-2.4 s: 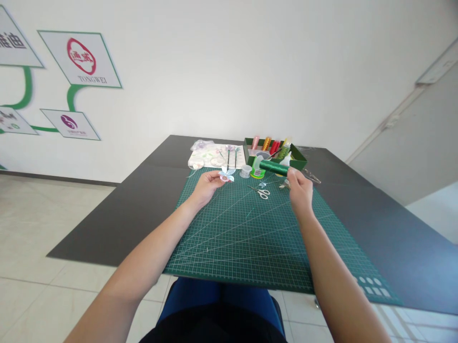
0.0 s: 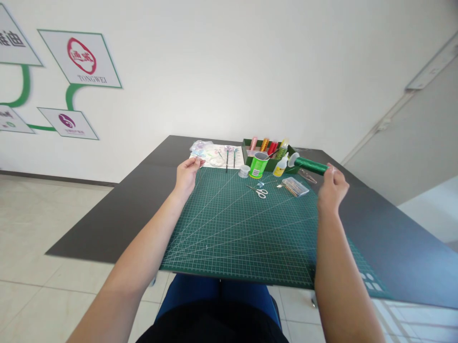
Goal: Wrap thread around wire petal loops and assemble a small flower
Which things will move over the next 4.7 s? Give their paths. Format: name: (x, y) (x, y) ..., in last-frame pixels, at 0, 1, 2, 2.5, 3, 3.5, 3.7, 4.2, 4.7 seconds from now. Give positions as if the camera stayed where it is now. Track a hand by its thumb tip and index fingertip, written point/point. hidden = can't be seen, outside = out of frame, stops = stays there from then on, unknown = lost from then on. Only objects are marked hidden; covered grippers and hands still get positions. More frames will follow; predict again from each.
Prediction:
small light blue flower: (200, 154) (206, 157) (235, 178) (230, 173) (223, 168) (217, 163) (216, 163) (236, 177) (233, 176)
left hand: (203, 158)/(199, 160) (210, 162)/(207, 164) (235, 186)/(233, 186) (230, 181)/(228, 181) (226, 175)/(224, 177) (220, 170)/(215, 172) (221, 171)/(218, 173) (235, 185)/(233, 185) (234, 183)/(231, 184)

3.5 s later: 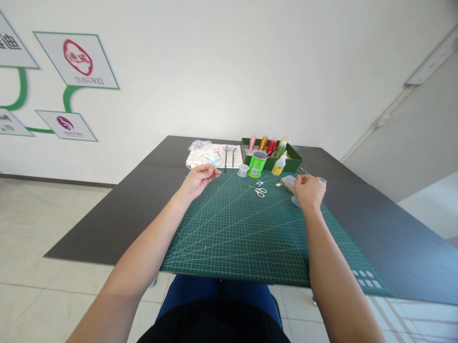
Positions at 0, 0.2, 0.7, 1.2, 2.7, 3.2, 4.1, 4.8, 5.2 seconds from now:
small light blue flower: (214, 163) (213, 163) (233, 176) (231, 175) (233, 172) (227, 165) (239, 179) (241, 183) (243, 187)
thin wooden stick: hidden hidden hidden hidden hidden (221, 203) (192, 196) stops
left hand: (217, 169)/(213, 171) (219, 170)/(215, 173) (232, 184)/(231, 185) (232, 182)/(229, 183) (234, 179)/(233, 181) (227, 172)/(225, 173) (240, 187)/(237, 186) (242, 190)/(238, 190) (243, 194)/(238, 192)
right hand: (297, 178)/(296, 180) (289, 179)/(289, 174) (239, 191)/(237, 174) (246, 184)/(242, 190) (222, 200)/(220, 206) (217, 205)/(215, 211) (252, 180)/(251, 184) (250, 183)/(250, 187) (251, 182)/(248, 182)

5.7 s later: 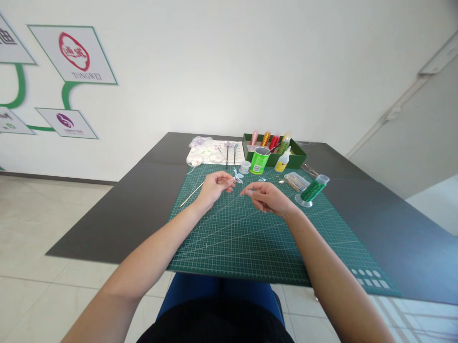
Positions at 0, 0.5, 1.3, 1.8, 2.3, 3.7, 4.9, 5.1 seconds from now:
small light blue flower: (238, 177) (241, 183) (247, 191) (248, 193) (250, 196) (237, 179) (250, 199) (251, 199)
left hand: (237, 181)/(233, 182) (231, 185)/(235, 190) (238, 191)/(241, 197) (239, 191)/(243, 197) (242, 195)/(244, 199) (231, 180)/(232, 182) (240, 197)/(243, 203) (243, 198)/(244, 203)
right hand: (245, 191)/(240, 196) (249, 196)/(241, 198) (254, 182)/(244, 178) (253, 181)/(243, 177) (253, 181)/(244, 178) (243, 195)/(235, 195) (256, 185)/(245, 181) (255, 184)/(245, 181)

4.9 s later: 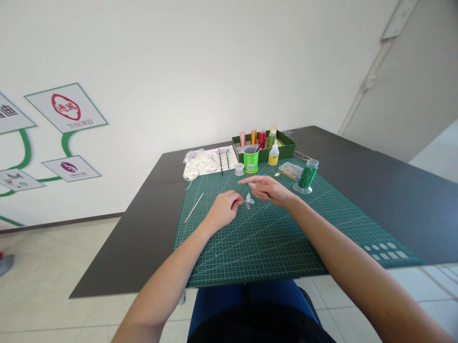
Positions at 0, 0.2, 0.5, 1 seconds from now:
small light blue flower: (248, 200) (249, 200) (244, 193) (234, 183)
left hand: (239, 201)/(243, 206) (242, 201)/(244, 206) (237, 195)/(239, 199) (228, 187)/(230, 190)
right hand: (249, 185)/(238, 184) (248, 185)/(239, 184) (246, 189)/(238, 189) (242, 197)/(233, 198)

